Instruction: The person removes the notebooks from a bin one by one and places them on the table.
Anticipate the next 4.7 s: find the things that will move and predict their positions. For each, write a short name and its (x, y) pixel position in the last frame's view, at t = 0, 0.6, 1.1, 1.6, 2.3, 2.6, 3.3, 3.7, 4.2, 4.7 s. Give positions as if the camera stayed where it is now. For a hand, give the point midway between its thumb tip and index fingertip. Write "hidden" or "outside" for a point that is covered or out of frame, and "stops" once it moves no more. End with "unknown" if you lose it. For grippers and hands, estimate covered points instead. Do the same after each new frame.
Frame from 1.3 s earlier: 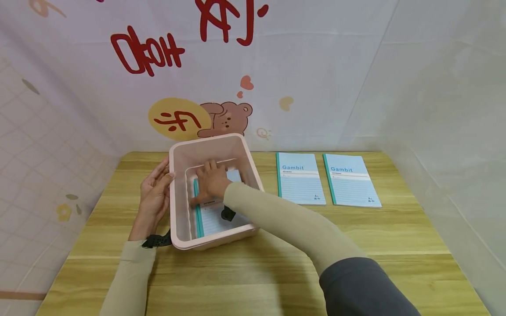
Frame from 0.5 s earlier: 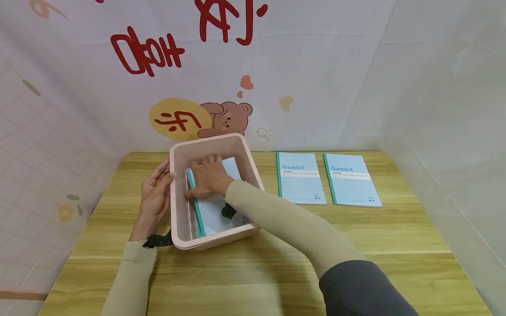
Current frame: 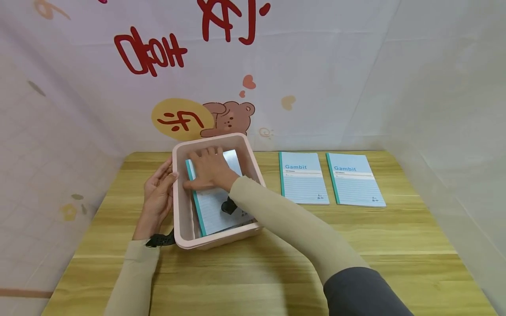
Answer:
light blue Gambit notebook: (219, 194) (216, 186) (214, 179) (214, 168) (245, 135) (271, 136) (307, 170) (311, 194) (312, 220) (311, 238)
right hand: (185, 169) (182, 163) (182, 152) (181, 134) (219, 93) (250, 95) (290, 137) (291, 163) (288, 192) (283, 211)

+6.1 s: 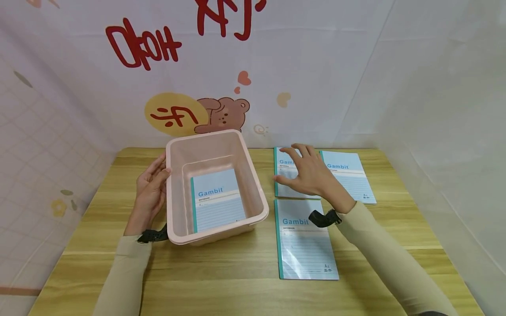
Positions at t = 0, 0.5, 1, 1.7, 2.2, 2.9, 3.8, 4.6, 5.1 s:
right hand: (278, 164) (258, 148) (233, 139) (196, 149) (187, 158) (187, 172) (188, 185) (186, 180) (183, 175)

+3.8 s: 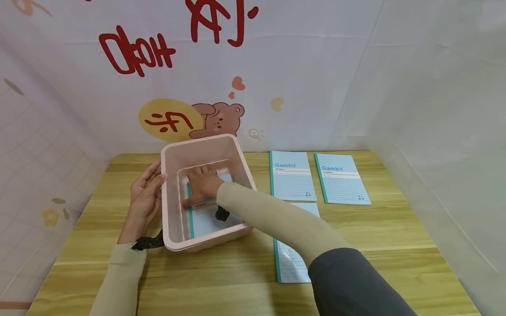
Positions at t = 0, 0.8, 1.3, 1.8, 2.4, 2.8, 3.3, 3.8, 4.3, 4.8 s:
light blue Gambit notebook: (213, 208) (212, 203) (209, 197) (207, 190) (205, 181) (204, 172) (224, 149) (262, 140) (303, 149) (331, 170)
right hand: (183, 189) (181, 185) (178, 180) (171, 165) (172, 155) (170, 137) (191, 107) (235, 100) (285, 115) (311, 138)

